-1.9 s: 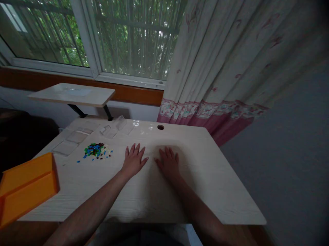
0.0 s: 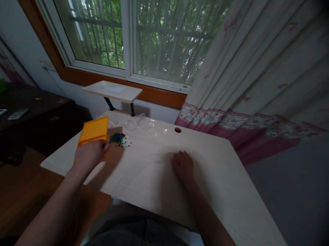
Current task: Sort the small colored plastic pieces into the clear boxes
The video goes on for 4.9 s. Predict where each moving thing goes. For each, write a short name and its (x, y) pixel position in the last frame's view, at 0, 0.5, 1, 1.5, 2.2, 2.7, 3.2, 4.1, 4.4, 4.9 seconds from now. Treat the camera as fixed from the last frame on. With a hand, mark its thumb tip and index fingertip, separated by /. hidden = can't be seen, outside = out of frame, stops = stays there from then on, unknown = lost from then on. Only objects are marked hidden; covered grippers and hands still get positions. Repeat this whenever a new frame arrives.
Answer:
orange hinged plastic box: (94, 137) (145, 147) (188, 156) (207, 156) (199, 149) (200, 151) stops
large clear hinged box: (144, 123) (144, 123) (144, 123) (144, 123) (144, 123) (142, 119) (149, 124) (184, 144) (183, 148) (183, 148)
right hand: (175, 159)/(176, 155) (178, 154)/(173, 159) (196, 158)/(195, 165) (218, 158)/(217, 162) (211, 156)/(210, 151) (213, 160)/(209, 154) stops

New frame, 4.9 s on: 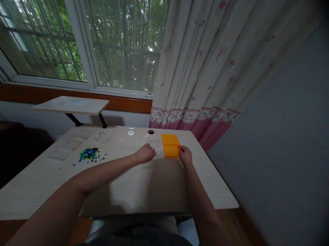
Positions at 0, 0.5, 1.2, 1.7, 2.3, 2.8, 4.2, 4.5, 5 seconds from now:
long clear hinged box: (66, 148) (66, 148) (66, 148) (64, 148) (60, 146) (66, 138) (143, 147) stops
left hand: (152, 157)/(152, 156) (155, 156)/(155, 156) (132, 140)/(134, 139) (72, 138)/(78, 134) (63, 140)/(67, 137) (69, 129)/(68, 129) (148, 138)/(147, 140) stops

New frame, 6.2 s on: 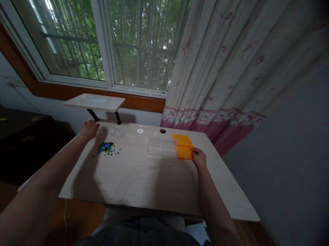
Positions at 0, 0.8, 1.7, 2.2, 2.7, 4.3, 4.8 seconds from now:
medium clear hinged box: (100, 131) (101, 125) (140, 145) (141, 146) (142, 145) (147, 145) (147, 145)
left hand: (96, 131)/(100, 126) (100, 128)/(98, 126) (137, 151)/(137, 150) (140, 154)/(141, 153) (142, 154)/(145, 154) (117, 129)/(112, 126) unknown

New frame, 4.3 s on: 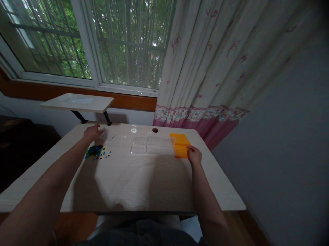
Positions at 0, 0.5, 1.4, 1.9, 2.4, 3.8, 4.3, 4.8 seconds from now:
small clear hinged box: (106, 135) (113, 138) (125, 143) stops
right hand: (190, 151)/(187, 147) (190, 150)/(187, 147) (190, 150)/(187, 147) (191, 150)/(187, 147) (191, 150)/(187, 147) (176, 149)/(175, 149) stops

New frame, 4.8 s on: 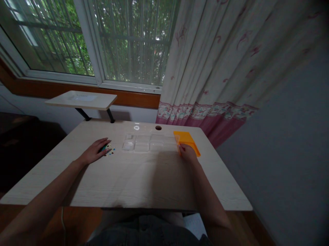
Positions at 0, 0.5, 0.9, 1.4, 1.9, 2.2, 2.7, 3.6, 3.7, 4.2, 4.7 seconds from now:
pile of small colored plastic pieces: (104, 148) (109, 152) (116, 161) (131, 166) (147, 166) (150, 167) (150, 164) stops
left hand: (108, 150)/(110, 141) (114, 155)/(117, 147) (118, 164)/(123, 156) (135, 170)/(140, 161) (151, 169)/(155, 162) (154, 171)/(160, 161) (154, 170)/(159, 160) (147, 159)/(152, 156) stops
right hand: (180, 146)/(178, 147) (180, 147)/(178, 148) (180, 147)/(178, 148) (180, 147)/(178, 147) (179, 147)/(178, 148) (179, 146)/(178, 147) (182, 143)/(181, 141) (153, 165)/(149, 161) (153, 165)/(149, 161) (155, 162)/(150, 157) (157, 160)/(152, 156)

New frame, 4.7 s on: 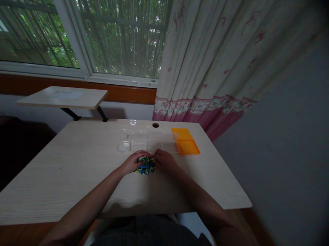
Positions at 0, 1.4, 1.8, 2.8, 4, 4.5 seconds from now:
left hand: (144, 161)/(150, 156) (144, 159)/(150, 157) (142, 156)/(147, 155) (143, 158)/(148, 154) (133, 146)/(133, 146) (133, 146)/(132, 146)

